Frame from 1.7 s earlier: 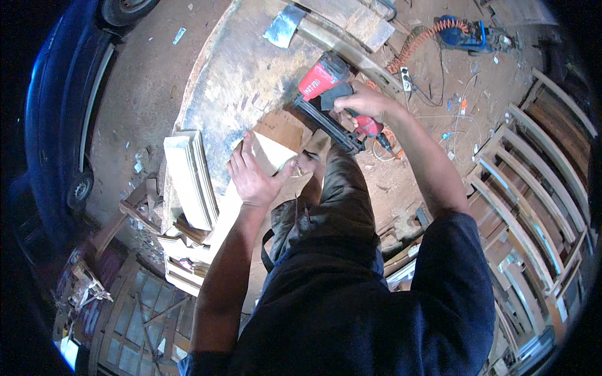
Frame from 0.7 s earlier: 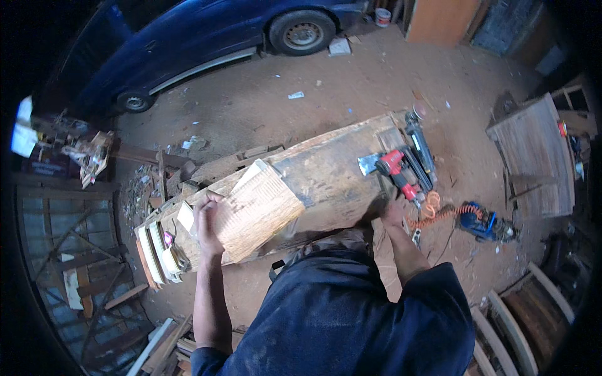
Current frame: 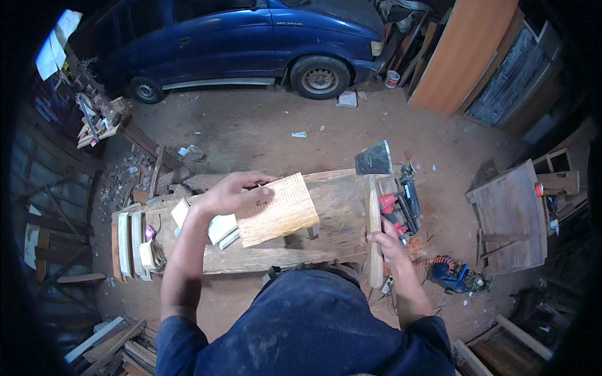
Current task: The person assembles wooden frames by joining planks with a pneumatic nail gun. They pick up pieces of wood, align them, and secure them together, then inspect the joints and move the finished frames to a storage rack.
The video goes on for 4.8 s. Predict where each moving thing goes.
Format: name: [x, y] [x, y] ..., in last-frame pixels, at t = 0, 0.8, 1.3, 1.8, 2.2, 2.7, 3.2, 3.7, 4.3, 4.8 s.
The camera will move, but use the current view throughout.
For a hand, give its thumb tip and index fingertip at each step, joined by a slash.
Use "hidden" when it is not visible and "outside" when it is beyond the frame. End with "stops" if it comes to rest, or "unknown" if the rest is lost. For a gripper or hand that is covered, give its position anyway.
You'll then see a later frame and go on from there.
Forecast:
red pneumatic nail gun: [394, 212] [394, 212] [394, 212] [394, 212] [394, 212] [392, 207] [394, 176] [341, 177] [342, 183] [368, 181]
hatchet with wooden handle: [373, 188] [330, 183] [324, 171] [343, 198] [343, 218] stops
rectangular wooden frame: [277, 212] [278, 217] [277, 218] [279, 217] [298, 220] [300, 217] [277, 216] [280, 220] [282, 222] [287, 220]
left hand: [269, 191]/[276, 181] [284, 184]/[295, 185] [282, 188]/[288, 186] [289, 183]/[291, 177] [271, 187]/[269, 187] [290, 190]/[278, 191] [288, 196]/[287, 185] [294, 195]/[298, 180] [294, 199]/[300, 181] [291, 189]/[284, 190]
right hand: [369, 234]/[363, 217] [340, 213]/[344, 201] [328, 203]/[344, 197] [348, 213]/[352, 204] [364, 218]/[372, 206] [385, 221]/[395, 203] [391, 190]/[391, 189] [367, 209]/[354, 183] [370, 216]/[359, 191] [379, 199]/[384, 189]

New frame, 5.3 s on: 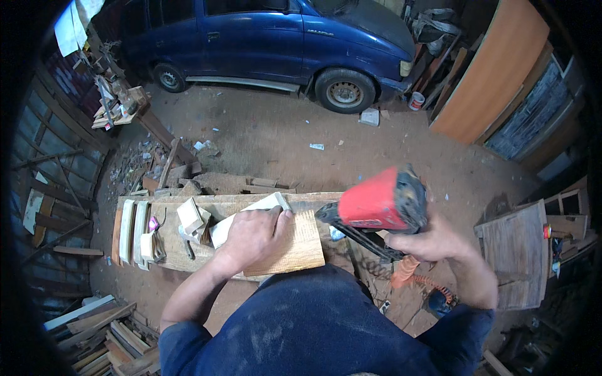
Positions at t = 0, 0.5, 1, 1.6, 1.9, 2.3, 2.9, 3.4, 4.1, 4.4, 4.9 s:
red pneumatic nail gun: [381, 211] [351, 196] [342, 195] [355, 198] [378, 212] [385, 239] [381, 245] stops
hatchet with wooden handle: [346, 244] [346, 244] [346, 244] [346, 244] [346, 244] [346, 244] [355, 240] [401, 185] [343, 225] [335, 238] [337, 262]
rectangular wooden frame: [292, 246] [296, 248] [296, 248] [296, 247] [298, 249] [277, 256] [287, 256] [290, 254] [295, 256] [294, 253] [285, 251]
left hand: [289, 220]/[278, 223] [290, 221]/[279, 223] [285, 224]/[280, 220] [287, 222]/[281, 222] [305, 218]/[304, 210] [246, 213]/[241, 228] [276, 214]/[265, 220] [276, 223]/[268, 225] [282, 223]/[275, 227] [282, 217]/[274, 219] [250, 219]/[264, 219]
right hand: [389, 238]/[383, 219] [379, 228]/[387, 213] [370, 227]/[379, 212] [378, 226]/[383, 212] [388, 231]/[395, 219] [378, 252]/[383, 239] [355, 255]/[361, 245] [396, 228]/[396, 221] [358, 252]/[372, 242] [359, 261]/[372, 250] [361, 283]/[369, 262]

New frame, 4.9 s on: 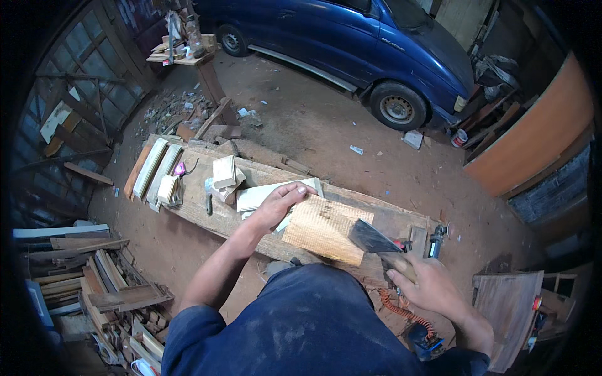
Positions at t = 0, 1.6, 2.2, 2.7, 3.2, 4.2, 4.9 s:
hatchet with wooden handle: [384, 248] [369, 254] stops
rectangular wooden frame: [325, 229] [294, 221] [285, 242] [285, 252] [287, 255] [294, 252] [293, 253]
left hand: [303, 189]/[315, 194] [276, 232]/[277, 178] [223, 200]/[233, 201] [235, 204]/[247, 214] [230, 216]/[239, 227] [338, 248]/[338, 242] [338, 248]/[333, 243]
right hand: [393, 275]/[401, 260] [334, 237]/[334, 238] [350, 253]/[357, 254] [347, 255]/[358, 259] [339, 242]/[350, 247] [332, 263]/[343, 255] [332, 263]/[342, 258]

